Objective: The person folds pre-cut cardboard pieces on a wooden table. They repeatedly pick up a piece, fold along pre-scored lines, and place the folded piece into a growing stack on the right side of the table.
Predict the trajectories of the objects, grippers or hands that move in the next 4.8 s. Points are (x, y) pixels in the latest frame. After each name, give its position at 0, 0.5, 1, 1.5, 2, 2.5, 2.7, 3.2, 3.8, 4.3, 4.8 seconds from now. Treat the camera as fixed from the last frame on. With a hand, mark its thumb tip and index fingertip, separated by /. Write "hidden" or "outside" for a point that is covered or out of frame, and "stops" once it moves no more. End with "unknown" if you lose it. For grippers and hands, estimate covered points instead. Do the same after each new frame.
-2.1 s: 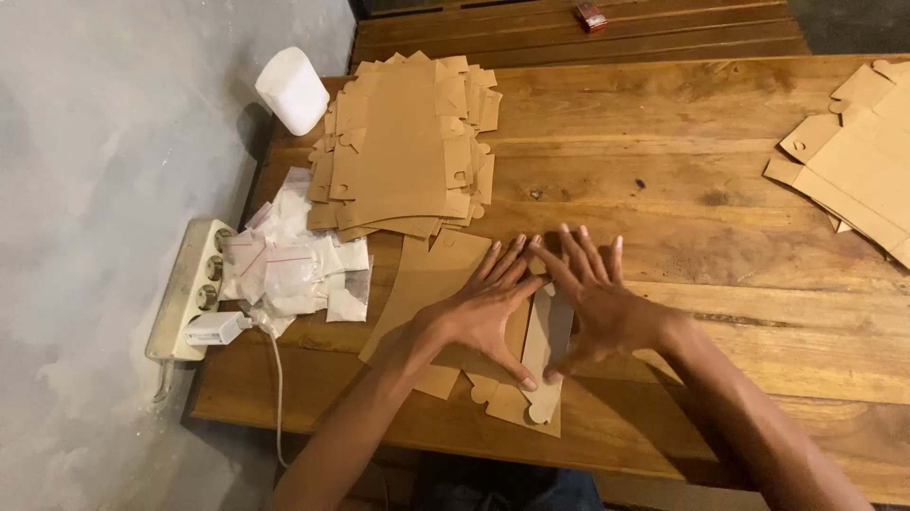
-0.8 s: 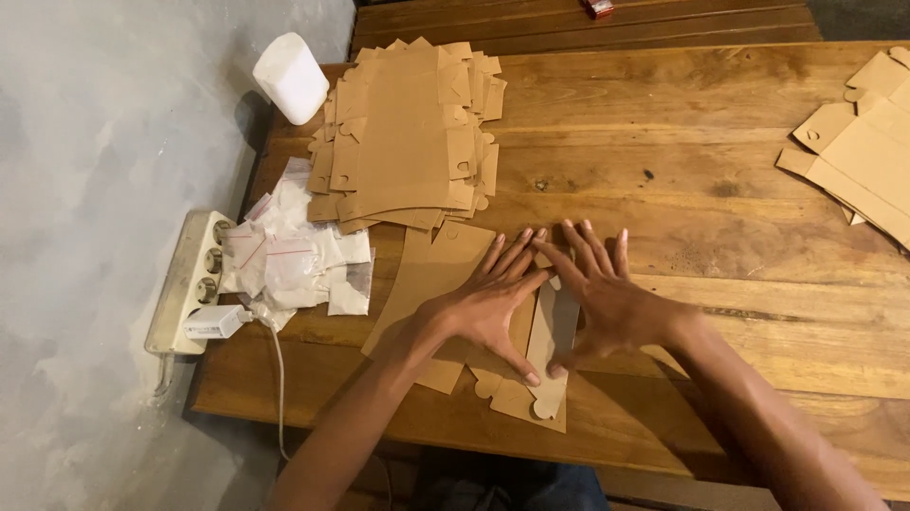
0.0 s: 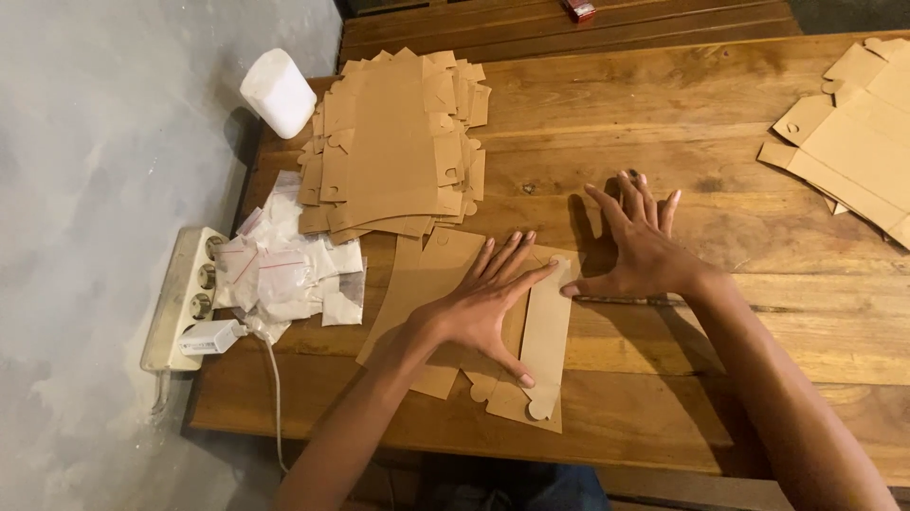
right hand: (568, 301)/(584, 185) (552, 350)/(549, 214) (537, 390)/(517, 241) (569, 316)/(567, 194) (553, 348)/(539, 224) (543, 395)/(505, 263) (547, 383)/(517, 253) (565, 317)/(564, 202) (554, 340)/(540, 222) (533, 389)/(521, 242) (561, 300)/(575, 182)

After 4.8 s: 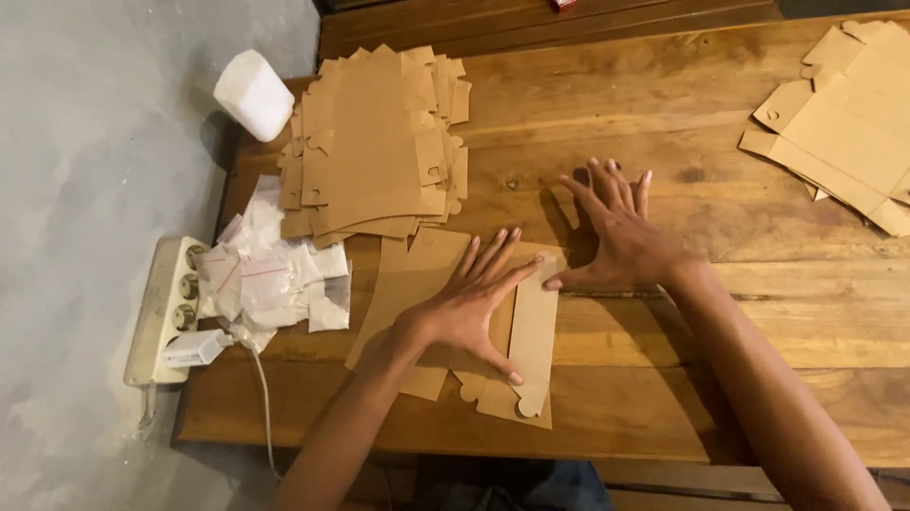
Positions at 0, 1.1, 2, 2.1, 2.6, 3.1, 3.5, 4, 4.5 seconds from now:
die-cut cardboard box blank: (458, 322) (456, 322) (456, 324) (456, 325) (464, 304) (493, 230) (505, 228) (535, 223) (565, 235)
left hand: (521, 393)/(542, 262) (521, 394)/(538, 266) (479, 274)/(503, 264) (464, 254)/(484, 240) (400, 202)/(405, 190) (362, 184)/(372, 166) (539, 307)/(531, 257) (531, 301)/(518, 256) (524, 321)/(531, 262)
right hand: (547, 296)/(557, 177) (540, 332)/(538, 198) (535, 399)/(497, 250) (541, 388)/(495, 257) (575, 294)/(568, 284) (594, 234)/(594, 198) (612, 245)/(612, 227) (553, 352)/(551, 347) (542, 303)/(528, 260)

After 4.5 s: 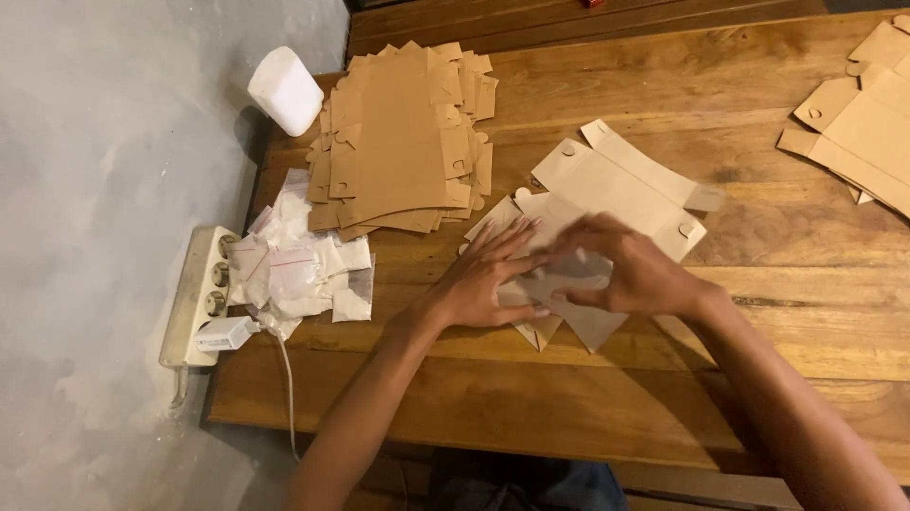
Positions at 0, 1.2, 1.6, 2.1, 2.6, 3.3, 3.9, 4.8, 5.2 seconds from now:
die-cut cardboard box blank: (590, 234) (601, 251) stops
left hand: (545, 320)/(554, 260) (536, 331)/(539, 236) (537, 333)/(540, 236) (539, 332)/(537, 235) (537, 335)/(540, 237) (537, 334)/(537, 239) (537, 334)/(541, 237) (539, 333)/(538, 239) (534, 329)/(532, 235)
right hand: (564, 302)/(551, 258) (542, 337)/(553, 208) (548, 333)/(551, 211) (511, 384)/(515, 239) (558, 331)/(574, 194) (509, 370)/(518, 234) (560, 318)/(581, 192) (520, 368)/(521, 239) (551, 333)/(559, 208)

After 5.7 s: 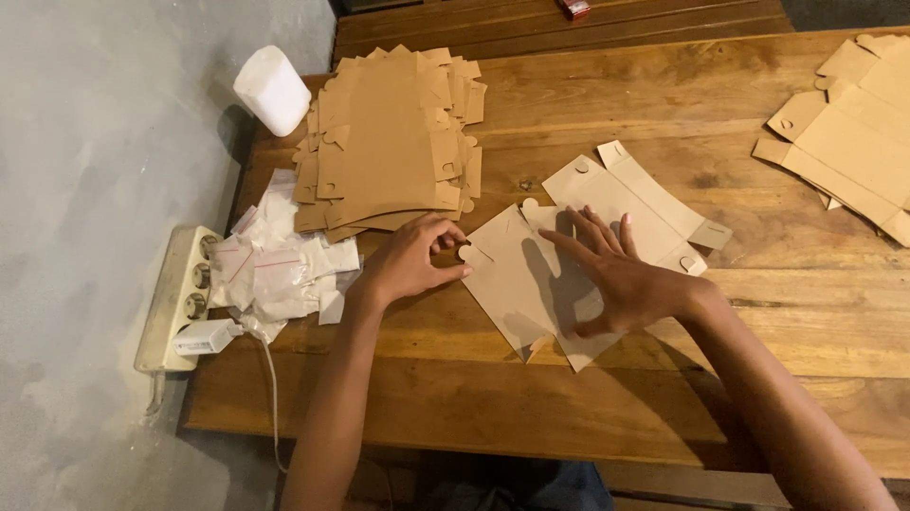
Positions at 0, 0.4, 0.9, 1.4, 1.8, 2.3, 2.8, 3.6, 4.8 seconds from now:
die-cut cardboard box blank: (587, 255) (576, 257) (580, 228) (571, 225) (570, 225) (574, 221) (573, 222) (601, 267) (635, 288)
left hand: (473, 276)/(461, 242) (467, 268)/(462, 255) (502, 290)/(503, 277) (516, 301)/(518, 267) (519, 300)/(530, 250) (534, 306)/(528, 230) (535, 317)/(528, 231) (512, 293)/(510, 232) (524, 316)/(494, 217)
right hand: (569, 344)/(542, 234) (508, 353)/(503, 260) (565, 263)/(561, 211) (617, 207)/(610, 205) (585, 301)/(576, 287) (530, 269)/(521, 229) (533, 304)/(524, 240) (515, 295)/(515, 214) (502, 295)/(531, 189)

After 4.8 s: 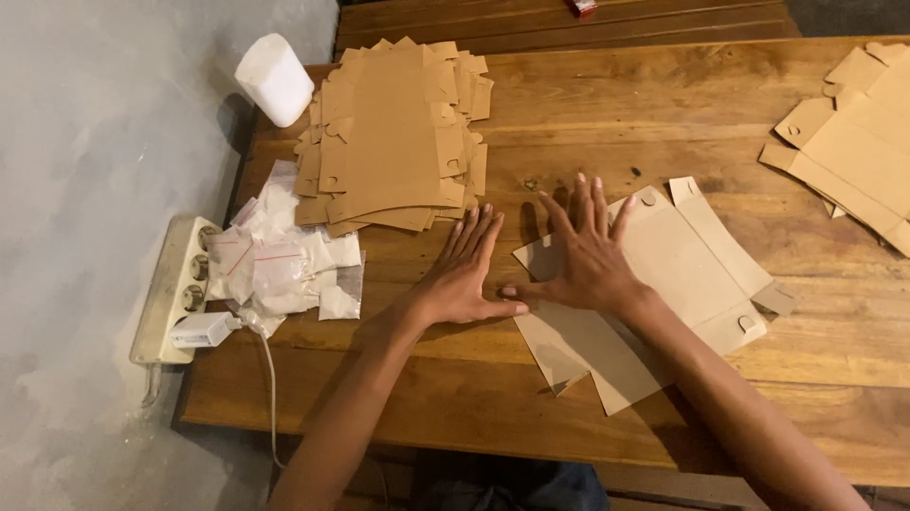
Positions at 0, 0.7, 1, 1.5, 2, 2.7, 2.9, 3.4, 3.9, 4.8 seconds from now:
right hand: (505, 296)/(538, 189) (508, 296)/(538, 197) (495, 299)/(527, 203) (535, 286)/(566, 197) (511, 298)/(531, 206) (537, 290)/(557, 203) (535, 289)/(557, 202) (500, 298)/(521, 214) (542, 285)/(563, 201) (518, 296)/(538, 210)

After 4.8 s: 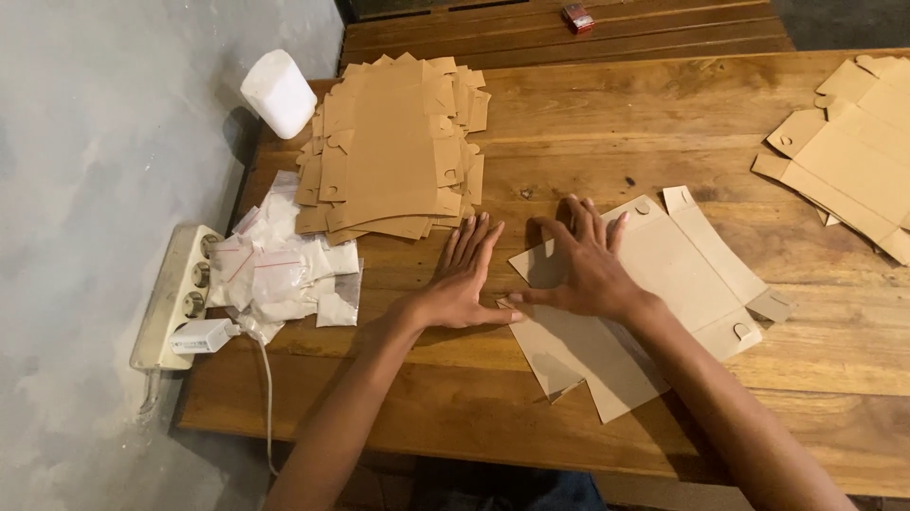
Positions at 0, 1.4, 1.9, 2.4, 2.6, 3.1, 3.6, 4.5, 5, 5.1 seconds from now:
left hand: (521, 326)/(501, 225) (522, 325)/(502, 222) (520, 323)/(501, 222) (519, 325)/(501, 220) (521, 326)/(502, 219) (519, 323)/(502, 221) (518, 325)/(508, 220) (524, 329)/(514, 228) (522, 334)/(523, 234) (521, 335)/(520, 234)
right hand: (514, 303)/(534, 219) (536, 292)/(558, 210) (500, 305)/(518, 226) (538, 293)/(563, 212) (531, 298)/(554, 214) (496, 303)/(519, 225) (542, 291)/(565, 208) (514, 304)/(530, 223) (548, 290)/(573, 209) (544, 293)/(567, 210)

